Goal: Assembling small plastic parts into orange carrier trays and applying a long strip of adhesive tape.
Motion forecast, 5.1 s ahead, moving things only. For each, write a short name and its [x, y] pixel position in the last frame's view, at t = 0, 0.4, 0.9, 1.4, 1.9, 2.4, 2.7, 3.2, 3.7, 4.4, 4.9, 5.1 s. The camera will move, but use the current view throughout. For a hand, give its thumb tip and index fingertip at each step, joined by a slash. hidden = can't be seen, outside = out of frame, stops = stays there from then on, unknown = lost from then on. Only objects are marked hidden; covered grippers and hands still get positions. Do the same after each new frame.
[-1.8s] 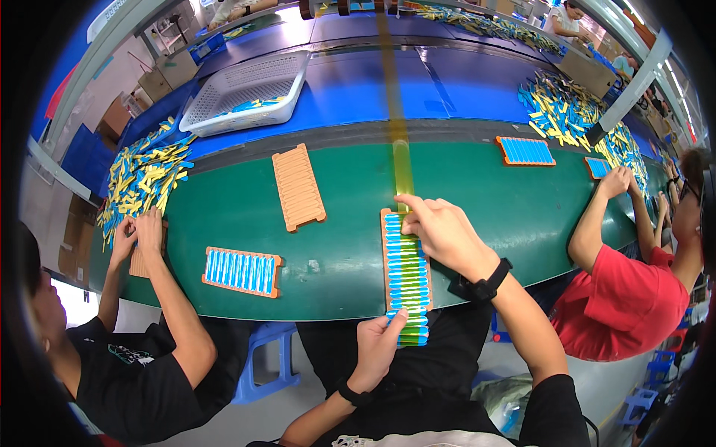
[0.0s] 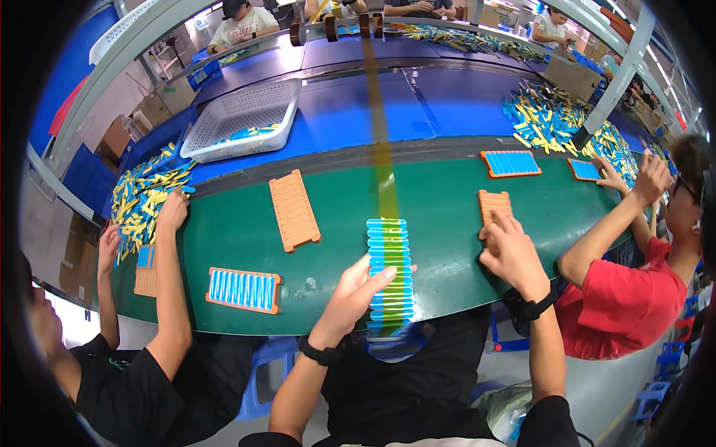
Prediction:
amber tape strip with blue plastic parts: [389, 274] [392, 264] [385, 298] [396, 333] [399, 329] [414, 330] [413, 331] [411, 331] [411, 330] [411, 326] [408, 314] [407, 310]
orange carrier tray: [496, 215] [509, 242] [576, 183] stops
orange carrier tray: [511, 163] [511, 163] [483, 166] [412, 235] [407, 249] [409, 264] [405, 269] [402, 268] stops
left hand: [392, 264]/[405, 259] [398, 209]/[401, 210] [397, 282]/[400, 284] [389, 317]/[404, 316] [397, 322]/[408, 321] [410, 319]/[423, 318] [407, 319]/[420, 320] [402, 316]/[415, 321] [403, 317]/[414, 319] [402, 319]/[414, 322] [401, 309]/[413, 314] [402, 307]/[414, 312]
right hand: [487, 255]/[488, 237] [507, 217]/[512, 202] [489, 179]/[479, 150] [401, 246]/[412, 189] [428, 219]/[402, 191] [429, 245]/[422, 202] [422, 248]/[416, 204] [427, 252]/[415, 205] [425, 258]/[419, 220] [420, 314]/[405, 301] [416, 281]/[403, 266] [410, 246]/[398, 232]

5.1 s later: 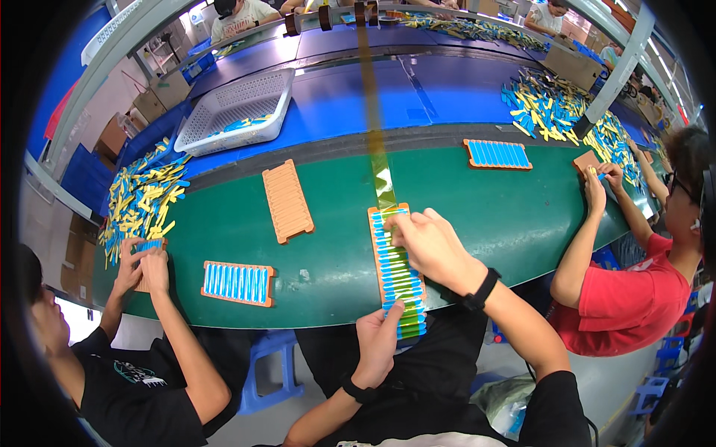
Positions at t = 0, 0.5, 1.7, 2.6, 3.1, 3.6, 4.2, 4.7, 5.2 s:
amber tape strip with blue plastic parts: [405, 304] [402, 279] [377, 257] [356, 256] [378, 254] [386, 326] [396, 318] stops
orange carrier tray: [238, 284] [238, 284] [238, 284] [364, 278] [405, 227] [398, 228] [393, 246] [388, 262] [314, 186]
left hand: [400, 302]/[413, 306] [401, 298]/[415, 299] [367, 280]/[383, 265] [341, 272]/[361, 255] [381, 189]/[391, 191] [393, 316]/[400, 311] [393, 314]/[403, 311] stops
right hand: [408, 238]/[395, 224] [405, 200]/[404, 187] [394, 274]/[381, 251] [413, 305]/[402, 246] [420, 291]/[447, 244] [442, 255]/[441, 230] [418, 222]/[403, 174] [413, 234]/[402, 183] [404, 306]/[386, 287]

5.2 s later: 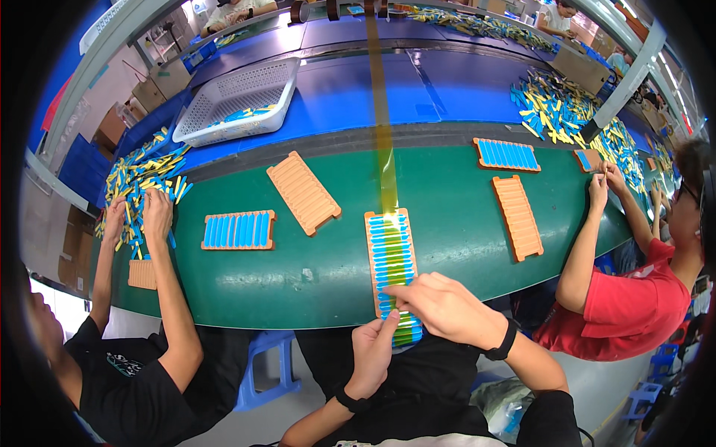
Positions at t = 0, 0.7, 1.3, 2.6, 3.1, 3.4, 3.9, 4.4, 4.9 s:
amber tape strip with blue plastic parts: [403, 318] [399, 302] [395, 273] [391, 257] [385, 259] [389, 306] [394, 335] [387, 337] [402, 336]
orange carrier tray: [507, 155] [507, 155] [507, 155] [500, 153] [421, 165] [410, 212] [400, 246] [394, 266] [395, 266]
left hand: [393, 312]/[408, 317] [392, 305]/[407, 309] [390, 289]/[407, 287] [378, 241]/[391, 232] [382, 196]/[391, 196] [398, 291]/[404, 287] [392, 327]/[400, 322] [378, 328]/[390, 329] [395, 328]/[410, 324]
right hand: [409, 308]/[392, 290] [404, 249]/[390, 232] [429, 216]/[428, 198] [497, 174]/[494, 131] [420, 183]/[422, 140] [390, 202]/[419, 157] [416, 198]/[409, 199] [405, 268]/[398, 209] [413, 261]/[402, 210]

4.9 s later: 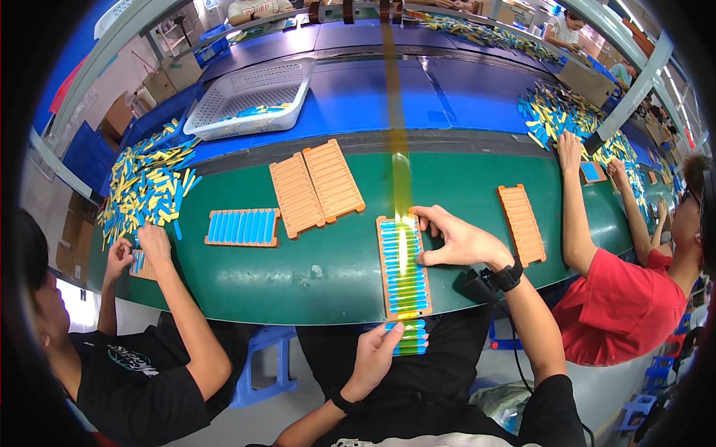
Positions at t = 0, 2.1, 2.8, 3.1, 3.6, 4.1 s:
amber tape strip with blue plastic parts: [407, 336] [404, 308] [403, 294] [404, 290] [401, 264] [403, 261]
left hand: [401, 327]/[415, 325] [398, 313]/[410, 316] [400, 309]/[412, 310] [401, 309]/[414, 311] [399, 306]/[414, 301] [378, 304]/[385, 282]
right hand: [421, 262]/[412, 212] [409, 247]/[396, 215] [400, 229]/[392, 206] [391, 212]/[386, 193] [431, 210]/[430, 196] [390, 281]/[383, 245]

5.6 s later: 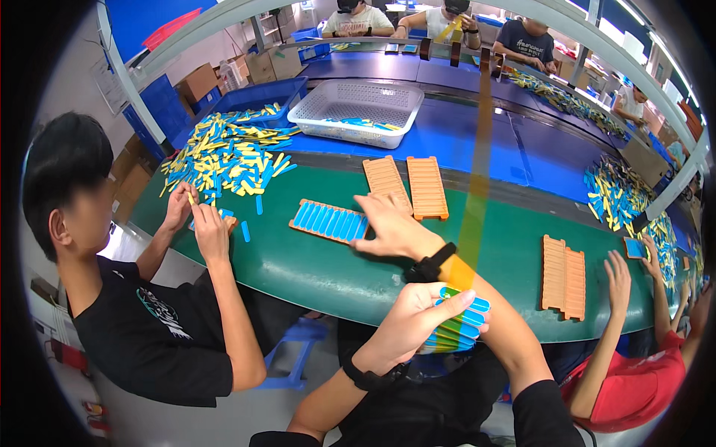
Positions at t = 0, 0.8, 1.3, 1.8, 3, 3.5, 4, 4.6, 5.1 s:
amber tape strip with blue plastic parts: [453, 320] [482, 323] [418, 302] [456, 323] [454, 351] [448, 349] [447, 349] [449, 348] [457, 343]
orange carrier tray: [330, 222] [448, 260] [461, 265] [466, 264] [471, 280] [470, 282] [470, 282] [465, 288] [471, 283]
left hand: [469, 296]/[479, 306] [491, 304]/[501, 310] [422, 279]/[429, 288] [462, 305]/[469, 310] [456, 341]/[464, 347] [443, 338]/[450, 345] [440, 336]/[449, 343] [445, 337]/[452, 344] [447, 335]/[456, 342]
right hand: [361, 239]/[361, 199] [465, 297]/[462, 267] [465, 303]/[467, 268] [463, 304]/[469, 265] [487, 276]/[497, 223] [480, 288]/[497, 226] [467, 320]/[492, 243] [482, 282]/[490, 230] [471, 318]/[469, 288]

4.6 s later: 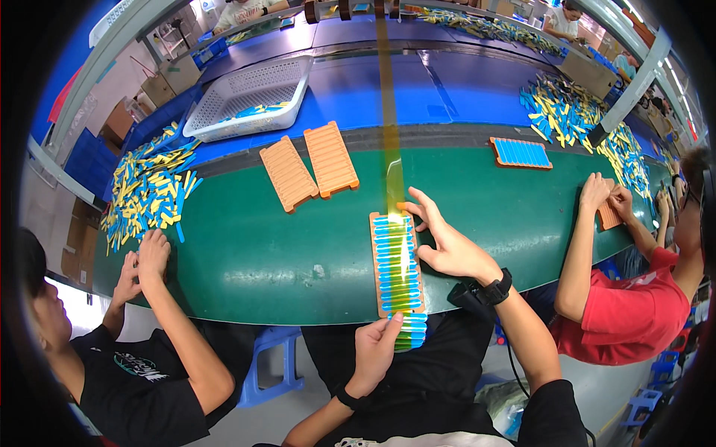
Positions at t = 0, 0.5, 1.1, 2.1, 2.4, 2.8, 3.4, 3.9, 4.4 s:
amber tape strip with blue plastic parts: [407, 327] [409, 323] [410, 315] [401, 258] [413, 265] [405, 268] [375, 266] [394, 263] [398, 266]
left hand: [398, 317]/[410, 322] [398, 315]/[412, 319] [400, 315]/[414, 324] [401, 305]/[417, 301] [398, 321]/[416, 302] [393, 317]/[405, 305] [360, 306]/[373, 300] [391, 303]/[385, 271] [398, 303]/[383, 267]
right hand: [421, 249]/[415, 189] [415, 294]/[401, 263] [412, 275]/[394, 246] [439, 238]/[437, 220] [430, 269]/[415, 268] [421, 273]/[413, 271] [413, 314]/[409, 301] [421, 291]/[416, 277] [419, 284]/[422, 264]

